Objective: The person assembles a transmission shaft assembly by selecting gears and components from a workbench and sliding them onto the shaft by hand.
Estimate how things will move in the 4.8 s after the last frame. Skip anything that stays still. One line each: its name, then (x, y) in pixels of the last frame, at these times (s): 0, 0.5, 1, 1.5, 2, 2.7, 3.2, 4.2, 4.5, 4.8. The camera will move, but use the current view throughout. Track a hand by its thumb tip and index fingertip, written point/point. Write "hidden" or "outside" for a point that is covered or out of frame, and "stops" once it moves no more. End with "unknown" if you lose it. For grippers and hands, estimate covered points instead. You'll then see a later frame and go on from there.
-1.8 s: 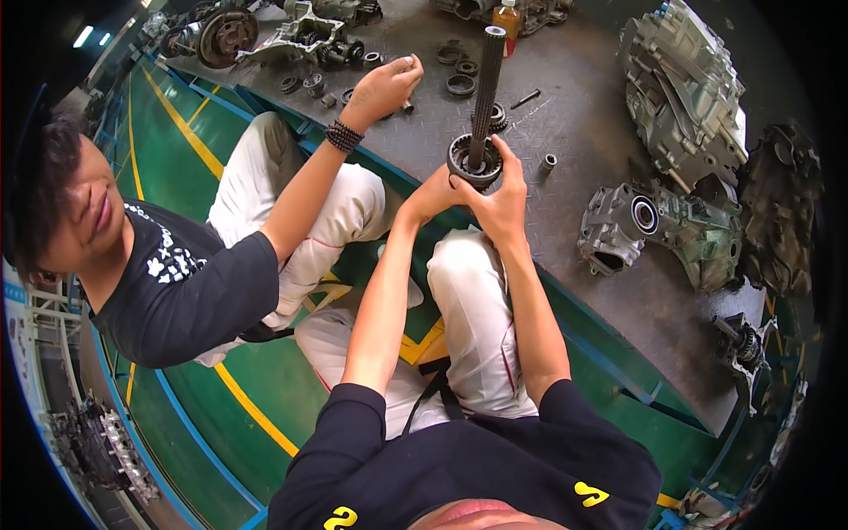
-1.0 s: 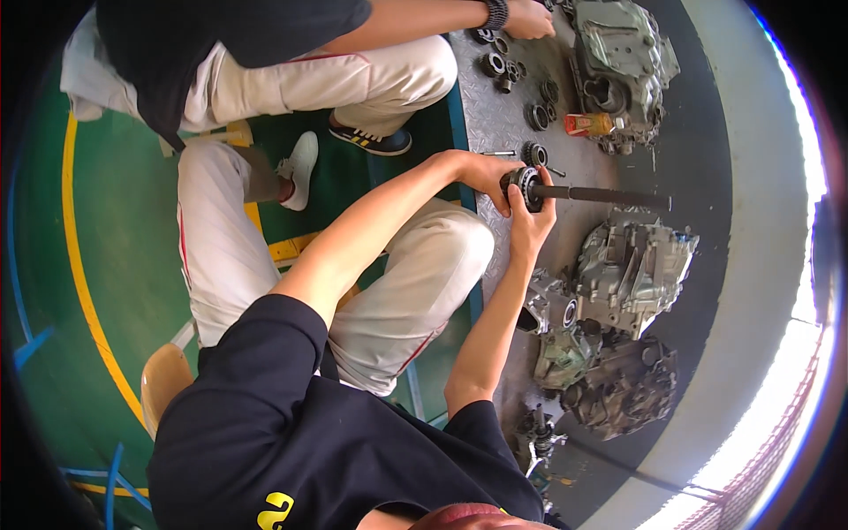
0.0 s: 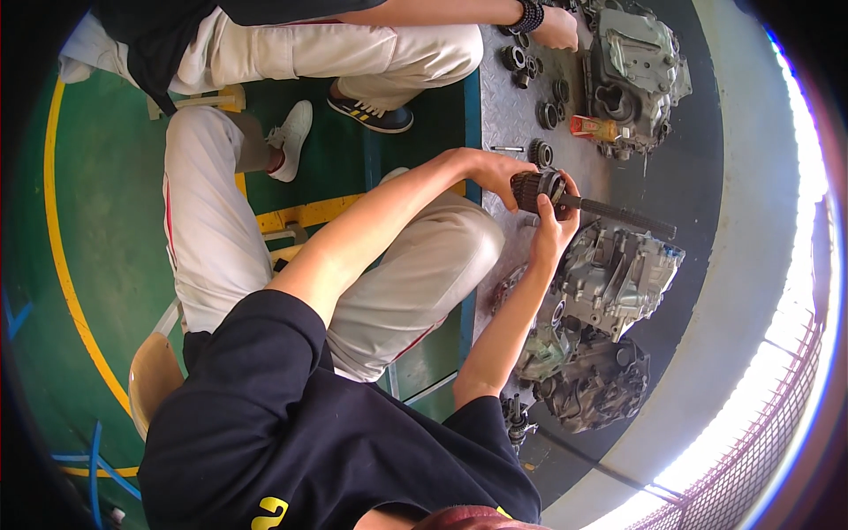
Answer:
splined transmission shaft with gear stack: (587, 205) (587, 204) (587, 210) (589, 207) (588, 206) (579, 201) (578, 202) (561, 186) stops
synchronizer sleeve ring: (553, 195) (552, 193) (547, 196) (548, 194) (547, 195) (537, 190) (538, 193) (534, 192) stops
left hand: (510, 213)/(537, 189) (512, 213)/(535, 190) (510, 213)/(534, 191) (512, 216)/(538, 182) (521, 217)/(542, 176) (518, 216)/(538, 180) (516, 216)/(534, 180) (513, 205)/(523, 172) stops
right hand: (540, 194)/(563, 174) (538, 191)/(562, 172) (535, 195)/(566, 177) (535, 191)/(563, 176) (530, 192)/(568, 175) (533, 201)/(553, 173) (528, 203)/(554, 171) (512, 191)/(547, 180) stops

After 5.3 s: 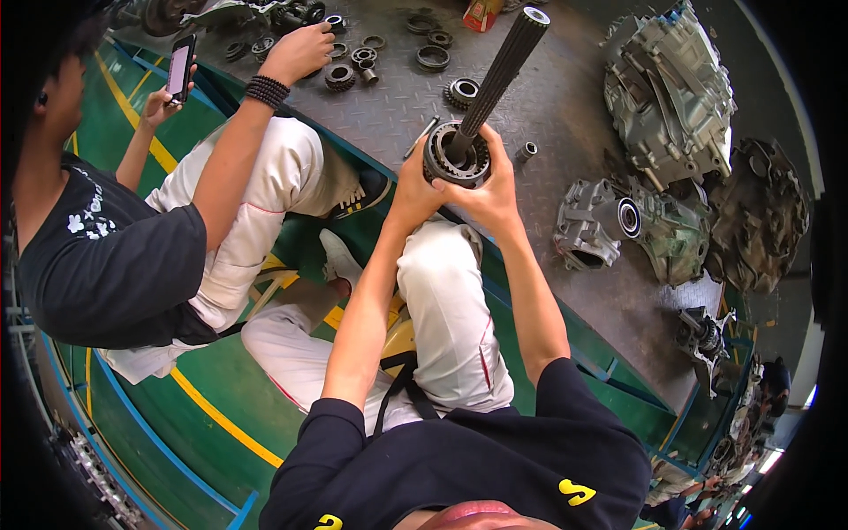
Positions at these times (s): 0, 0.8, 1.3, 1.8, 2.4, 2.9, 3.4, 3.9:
splined transmission shaft with gear stack: (477, 114) (479, 116) (483, 116) (475, 122) (455, 111) (463, 108) (467, 112) (477, 97)
synchronizer sleeve ring: (458, 155) (453, 157) (453, 158) (449, 163) (442, 160) (446, 156) (449, 154) hidden
large silver helical gear: (462, 93) (462, 93) (462, 93) (462, 93) (497, 54) outside (500, 65) (456, 145)
left hand: (466, 172)/(447, 135) (467, 177)/(450, 137) (471, 181)/(448, 135) (467, 192)/(447, 141) (463, 186)/(449, 144) (464, 188)/(445, 132) (469, 187)/(451, 132) (463, 183)/(458, 141)
right hand: (437, 181)/(468, 120) (432, 186)/(465, 127) (443, 174)/(460, 131) (487, 138)/(489, 111) (447, 104)/(467, 79) outside (487, 92)/(527, 41) (445, 168)/(486, 130)

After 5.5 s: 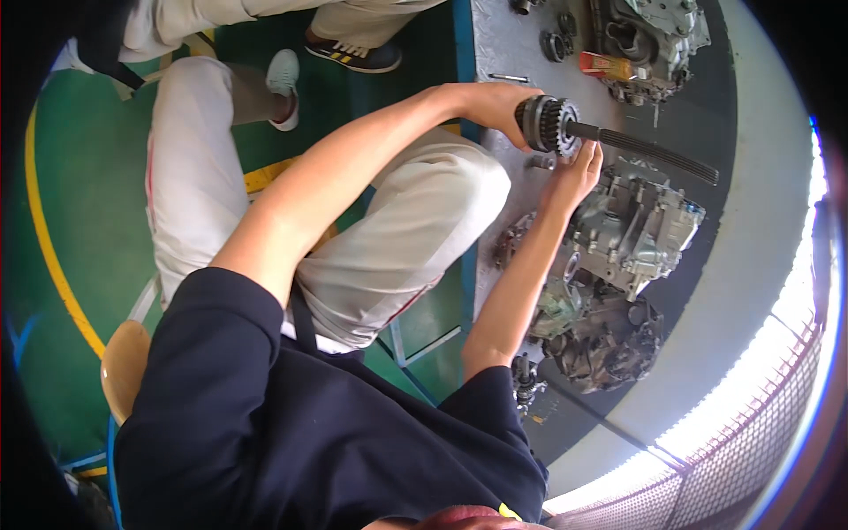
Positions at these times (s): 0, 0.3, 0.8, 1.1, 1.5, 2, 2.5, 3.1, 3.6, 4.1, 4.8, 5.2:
splined transmission shaft with gear stack: (607, 136) (613, 143) (599, 139) (586, 130) (573, 119) (564, 110) (574, 112) (568, 107) (573, 98) (576, 87) (578, 80) (570, 85)
large silver helical gear: (558, 127) (562, 131) (550, 127) (538, 122) (543, 119) (540, 118) (539, 122) (535, 121) (538, 118) (533, 111) stops
small helical gear with raised hub: outside outside outside outside outside outside outside outside outside (604, 28) (709, 153) (670, 133)
left hand: (527, 152)/(546, 125) (525, 155)/(543, 124) (518, 153)/(544, 117) (511, 154)/(542, 115) (506, 144)/(531, 116) (501, 142)/(521, 108) (481, 99)/(515, 80) outside outside (609, 31)/(601, 14) (711, 166)/(719, 136) (656, 144)/(677, 124)
right hand: (592, 142)/(591, 131) (558, 139)/(589, 119) (578, 160)/(569, 120) (573, 140)/(560, 110) (571, 132)/(569, 109) (555, 124)/(563, 113) (546, 120)/(564, 115) (535, 119)/(555, 115) (546, 120)/(560, 114) (545, 114)/(556, 107) (544, 110)/(559, 110) (541, 107)/(559, 108)

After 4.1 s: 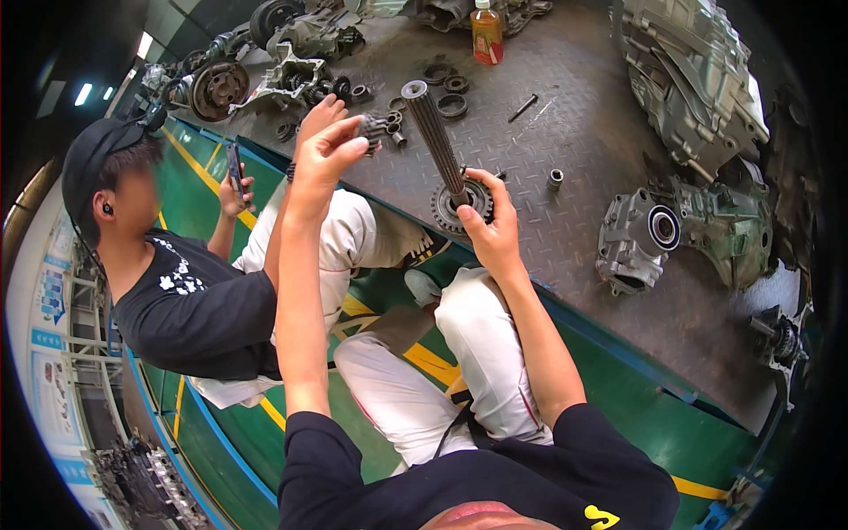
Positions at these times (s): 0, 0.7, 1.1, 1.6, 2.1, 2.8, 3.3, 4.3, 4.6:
splined transmission shaft with gear stack: (444, 156) (431, 159) (436, 167) (440, 149) (435, 155) (445, 150) (457, 142) (470, 142) (467, 167)
large silver helical gear: (461, 207) (461, 205) (460, 204) (474, 202) (474, 204) (475, 205) (480, 198) (483, 198) (470, 201)
small helical gear with raised hub: (372, 130) (404, 87) (426, 116) (457, 189) (456, 194) (460, 192) (468, 185) (467, 176) (453, 143)
left hand: (363, 142)/(366, 120) (396, 115)/(392, 49) (436, 148)/(423, 92) (463, 207)/(449, 170) (462, 214)/(450, 173) (471, 210)/(450, 174) (477, 203)/(460, 165) (481, 197)/(460, 158) (470, 167)/(439, 123)
right hand: (455, 208)/(470, 174) (448, 211)/(471, 174) (445, 213)/(470, 171) (447, 221)/(474, 170) (447, 224)/(475, 169) (449, 220)/(475, 168) (453, 216)/(481, 165) stops

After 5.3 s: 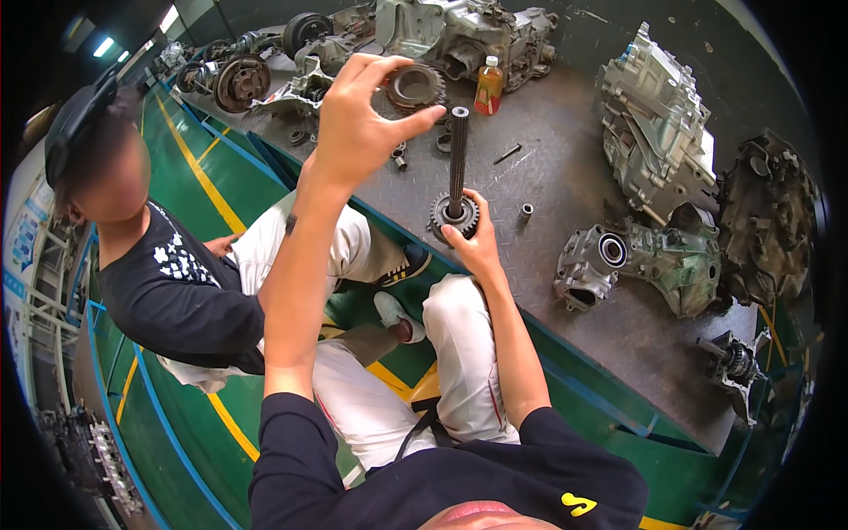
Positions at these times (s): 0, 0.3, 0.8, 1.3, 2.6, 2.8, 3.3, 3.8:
splined transmission shaft with gear stack: (457, 179) (453, 181) (466, 190) (472, 195) (491, 208) (493, 207) stops
small helical gear with raised hub: (415, 87) (383, 158) (405, 191) (403, 195) stops
left hand: (434, 114)/(414, 68) (402, 170)/(381, 147) (415, 201)/(402, 179) (416, 201)/(403, 184) stops
right hand: (441, 228)/(463, 192) (437, 231)/(459, 192) (444, 237)/(465, 198) (444, 238)/(470, 200) (445, 244)/(480, 208) (445, 242)/(479, 207) (449, 242)/(484, 205) (454, 244)/(487, 208)

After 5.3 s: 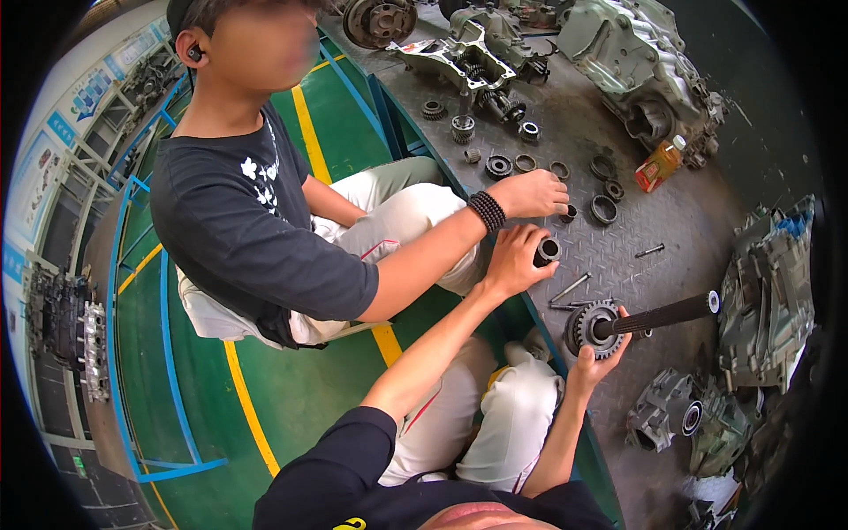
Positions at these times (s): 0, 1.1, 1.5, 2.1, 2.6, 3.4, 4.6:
splined transmission shaft with gear stack: (639, 322) (623, 316) (629, 329) (625, 359) (623, 346) (607, 292) (596, 286)
large silver helical gear: (596, 329) (592, 330) (593, 331) (587, 338) (592, 334) (586, 321) (585, 313)
small helical gear with raised hub: (546, 250) (567, 249) stops
flat dark gear with wide bore: (433, 109) (433, 109) (433, 109) (433, 109) (443, 116) (570, 117) (646, 300)
left hand: (554, 265)/(547, 236) (472, 287)/(472, 264) (413, 47)/(413, 46) (536, 212)/(540, 215) (487, 169)/(479, 141) (561, 82)/(597, 92) (636, 327)/(658, 248)
right hand: (586, 349)/(618, 310) (580, 346)/(619, 311) (585, 353)/(616, 312) (576, 370)/(611, 318) (577, 361)/(609, 314) (570, 330)/(603, 297) (565, 324)/(607, 291)

